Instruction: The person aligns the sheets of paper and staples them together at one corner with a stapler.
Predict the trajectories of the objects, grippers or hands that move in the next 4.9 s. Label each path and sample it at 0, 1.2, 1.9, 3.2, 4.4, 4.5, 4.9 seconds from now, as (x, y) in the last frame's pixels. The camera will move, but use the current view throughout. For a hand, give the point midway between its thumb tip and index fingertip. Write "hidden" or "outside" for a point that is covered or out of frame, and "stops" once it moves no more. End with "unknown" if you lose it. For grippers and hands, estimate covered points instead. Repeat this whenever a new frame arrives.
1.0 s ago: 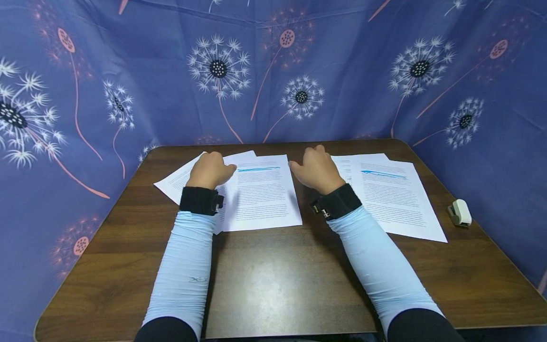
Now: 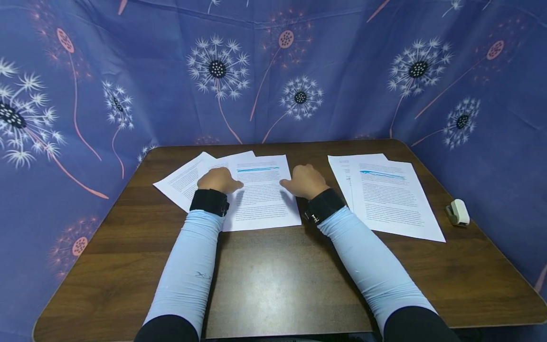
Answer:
printed sheet with blue highlight: (261, 191) (261, 191) (262, 191) (262, 188) (266, 182) (267, 180) (271, 178)
left hand: (239, 184) (243, 193) (243, 190) (243, 189) (238, 177) (238, 175) (242, 172)
right hand: (293, 187) (289, 194) (288, 193) (292, 174) (302, 166) (303, 165) (308, 163)

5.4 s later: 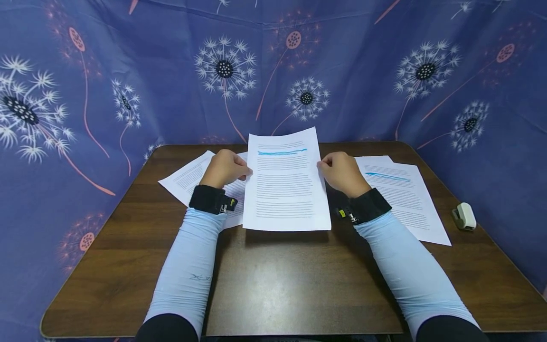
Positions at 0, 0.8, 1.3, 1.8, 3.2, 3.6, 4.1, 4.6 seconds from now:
printed sheet with blue highlight: (285, 179) (301, 196) (304, 205) (304, 213) (303, 218) (303, 219) (303, 219) (301, 211)
left hand: (254, 172) (261, 183) (265, 193) (269, 200) (269, 208) (268, 209) (268, 210) (277, 206)
right hand: (325, 165) (342, 179) (344, 191) (343, 196) (341, 204) (341, 205) (342, 205) (347, 203)

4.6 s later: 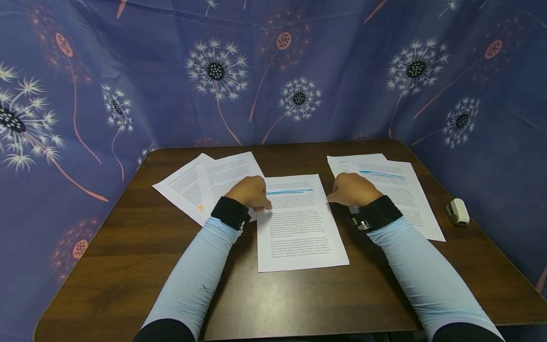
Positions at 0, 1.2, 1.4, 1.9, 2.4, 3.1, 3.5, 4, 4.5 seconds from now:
left hand: (271, 207) (349, 198) (360, 203) (374, 209) (371, 208) (369, 203) (370, 197) (363, 188) (351, 182)
right hand: (341, 203) (417, 192) (422, 194) (423, 199) (424, 199) (425, 196) (434, 193) (438, 189) (428, 181)

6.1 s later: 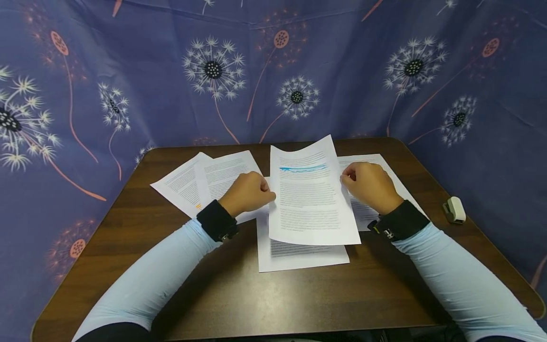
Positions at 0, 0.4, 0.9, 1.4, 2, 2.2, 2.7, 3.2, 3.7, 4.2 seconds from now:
printed sheet with blue highlight: (309, 194) (302, 204) (298, 216) (297, 218) (297, 218) (297, 219) (296, 220) (296, 220) (287, 222) (287, 222)
left hand: (269, 198) (264, 213) (263, 227) (262, 230) (263, 231) (263, 231) (262, 231) (263, 231) (257, 220) (234, 201)
right hand: (351, 178) (341, 186) (335, 197) (334, 200) (335, 203) (335, 204) (336, 206) (338, 207) (335, 198) (307, 183)

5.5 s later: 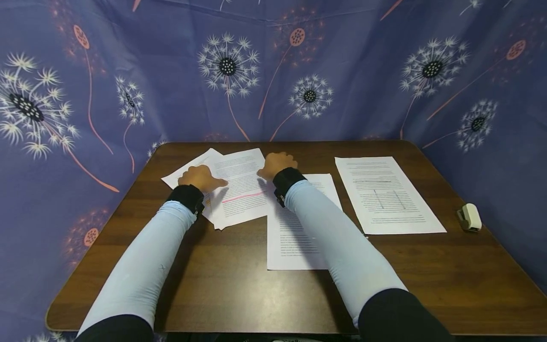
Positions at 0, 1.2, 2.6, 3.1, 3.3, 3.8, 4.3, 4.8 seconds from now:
printed sheet with pink highlight: (239, 186) (239, 185) (226, 167) (232, 162) (241, 162) (259, 165) (284, 180) (302, 195)
left hand: (221, 182) (221, 187) (197, 148) (201, 142) (209, 143) (228, 148) (249, 163) (264, 180)
right hand: (268, 171) (267, 172) (257, 152) (266, 144) (275, 143) (297, 146) (324, 161) (342, 181)

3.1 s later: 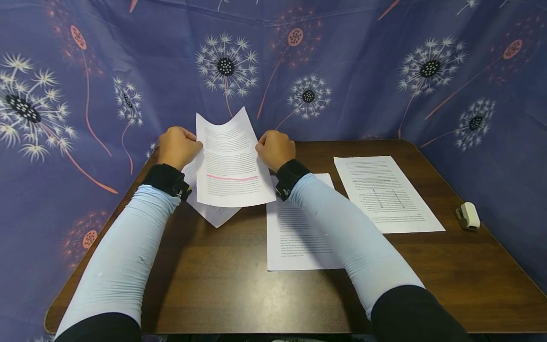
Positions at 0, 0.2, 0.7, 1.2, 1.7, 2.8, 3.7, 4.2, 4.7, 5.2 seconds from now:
printed sheet with pink highlight: (231, 162) (240, 162) (258, 165) (283, 180) (301, 195) (307, 216) stops
left hand: (199, 142) (208, 143) (227, 148) (248, 163) (263, 180) (275, 201) (274, 204) stops
right hand: (264, 145) (274, 143) (296, 146) (323, 161) (341, 181) (349, 199) (347, 202) (347, 204) stops

